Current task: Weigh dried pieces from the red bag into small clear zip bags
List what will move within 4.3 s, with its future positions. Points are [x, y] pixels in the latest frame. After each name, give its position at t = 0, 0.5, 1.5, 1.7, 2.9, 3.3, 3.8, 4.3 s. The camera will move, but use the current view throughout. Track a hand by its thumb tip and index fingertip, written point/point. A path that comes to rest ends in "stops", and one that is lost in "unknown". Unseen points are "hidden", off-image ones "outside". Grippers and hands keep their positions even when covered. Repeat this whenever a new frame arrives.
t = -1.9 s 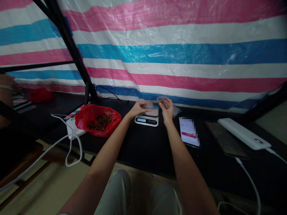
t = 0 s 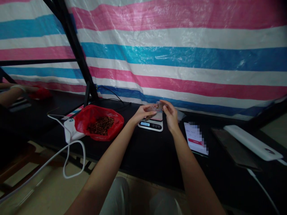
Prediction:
clear zip bag with a few dried pieces: [162, 106] [161, 106] [161, 104] [161, 104] [172, 121] [173, 118] [165, 111] [171, 112]
left hand: [156, 113]/[157, 106] [157, 113]/[158, 106] [156, 112]/[157, 105] [156, 112]/[157, 105] [138, 104]/[138, 103] [139, 104]/[140, 104] [138, 104]/[138, 104] [148, 105]/[146, 102]
right hand: [163, 106]/[161, 101] [164, 105]/[161, 101] [164, 105]/[162, 100] [165, 105]/[163, 100] [170, 120]/[171, 119] [171, 118]/[172, 115] [162, 108]/[163, 110] [169, 110]/[168, 110]

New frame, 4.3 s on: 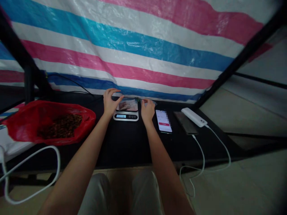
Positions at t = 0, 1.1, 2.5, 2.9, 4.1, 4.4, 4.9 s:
clear zip bag with larger portion of dried pieces: [127, 106] [131, 104] [121, 98] [122, 98] [118, 95] [118, 94] [126, 103]
clear zip bag with a few dried pieces: [145, 102] [146, 105] [146, 109] [146, 109] [146, 109] [143, 103] [145, 105]
left hand: [123, 96]/[121, 93] [133, 109]/[130, 98] [125, 96]/[123, 93] [125, 97]/[123, 94] [123, 95]/[123, 94] [125, 96]/[123, 91] [113, 95]/[111, 91]
right hand: [143, 101]/[143, 100] [145, 110]/[146, 102] [195, 117]/[189, 114] [188, 119]/[185, 117] [142, 110]/[145, 109] [139, 103]/[141, 102] [141, 105]/[143, 103]

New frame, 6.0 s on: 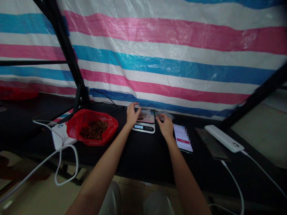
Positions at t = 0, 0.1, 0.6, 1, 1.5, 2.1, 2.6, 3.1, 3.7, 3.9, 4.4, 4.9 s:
clear zip bag with larger portion of dried pieces: [145, 115] [145, 115] [149, 115] [149, 115] [148, 115] [147, 109] [145, 116] [145, 116] [145, 116] [145, 116] [150, 115] [149, 114]
left hand: [140, 108]/[139, 104] [149, 113]/[145, 105] [154, 121]/[153, 113] [153, 118]/[154, 115] [153, 117]/[155, 115] [150, 113]/[148, 104] [140, 112]/[139, 105] [134, 113]/[135, 113] [135, 112]/[136, 112] [137, 112]/[138, 113] [153, 118]/[154, 109] [153, 117]/[153, 107]
right hand: [157, 117]/[160, 114] [157, 117]/[159, 114] [157, 115]/[158, 111] [156, 115]/[159, 109] [157, 114]/[157, 107] [159, 114]/[163, 113] [159, 114]/[164, 109] [161, 116]/[166, 114] [159, 117]/[164, 113] [158, 118]/[162, 113] [158, 117]/[161, 113] [157, 116]/[158, 110]

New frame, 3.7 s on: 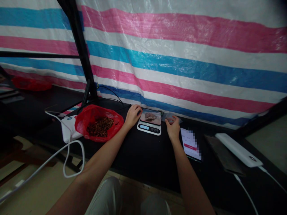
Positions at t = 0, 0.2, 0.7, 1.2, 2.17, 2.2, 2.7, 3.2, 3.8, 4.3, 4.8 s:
clear zip bag with larger portion of dried pieces: [151, 117] [151, 117] [156, 116] [156, 115] [155, 115] [154, 115] [151, 117] [151, 117] [151, 117] [153, 110] [146, 120]
left hand: [141, 111]/[143, 112] [143, 112]/[145, 113] [160, 119]/[162, 110] [161, 119]/[160, 109] [158, 116]/[158, 108] [157, 116]/[157, 107] [137, 108]/[138, 108] [139, 109]/[140, 109] [139, 108]/[140, 108] [139, 103]/[140, 103] [148, 113]/[148, 112]
right hand: [166, 119]/[171, 116] [165, 120]/[169, 115] [165, 119]/[168, 115] [164, 118]/[166, 111] [171, 117]/[175, 112] [171, 117]/[176, 112] [171, 118]/[175, 114] [165, 122]/[168, 119] [162, 119]/[164, 118] [157, 110]/[156, 109] [154, 115]/[154, 113]

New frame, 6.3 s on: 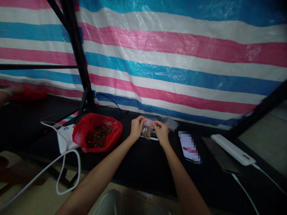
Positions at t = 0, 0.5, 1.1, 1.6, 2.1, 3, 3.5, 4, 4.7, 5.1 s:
left hand: [145, 119]/[146, 121] [149, 121]/[148, 122] [148, 122]/[148, 122] [149, 120]/[148, 120] [148, 121]/[147, 121] [151, 121]/[150, 121] [150, 120]/[149, 120] [149, 119]/[149, 119] [149, 119]/[148, 119] [151, 121]/[150, 121]

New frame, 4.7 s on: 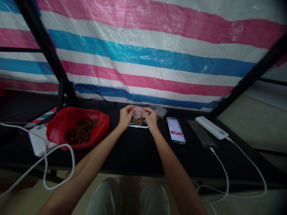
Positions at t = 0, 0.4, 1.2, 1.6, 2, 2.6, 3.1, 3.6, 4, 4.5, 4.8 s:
clear zip bag with larger portion of dried pieces: [138, 116] [139, 117] [137, 119] [138, 115] [139, 117] [139, 115] [137, 114] [115, 106] stops
empty clear zip bag: hidden hidden hidden hidden hidden hidden hidden hidden [159, 109] [159, 110] [135, 101]
left hand: [137, 108]/[137, 108] [139, 110]/[139, 110] [137, 110]/[138, 110] [141, 112]/[140, 109] [140, 112]/[143, 111] [139, 110]/[139, 115] [134, 109]/[137, 109] [120, 110]/[124, 112] [123, 109]/[127, 111] [124, 108]/[127, 110] [131, 106]/[131, 109]
right hand: [141, 109]/[140, 110] [140, 110]/[140, 110] [139, 110]/[140, 112] [142, 109]/[142, 110] [137, 111]/[135, 109] [140, 109]/[137, 109] [139, 113]/[139, 111] unknown

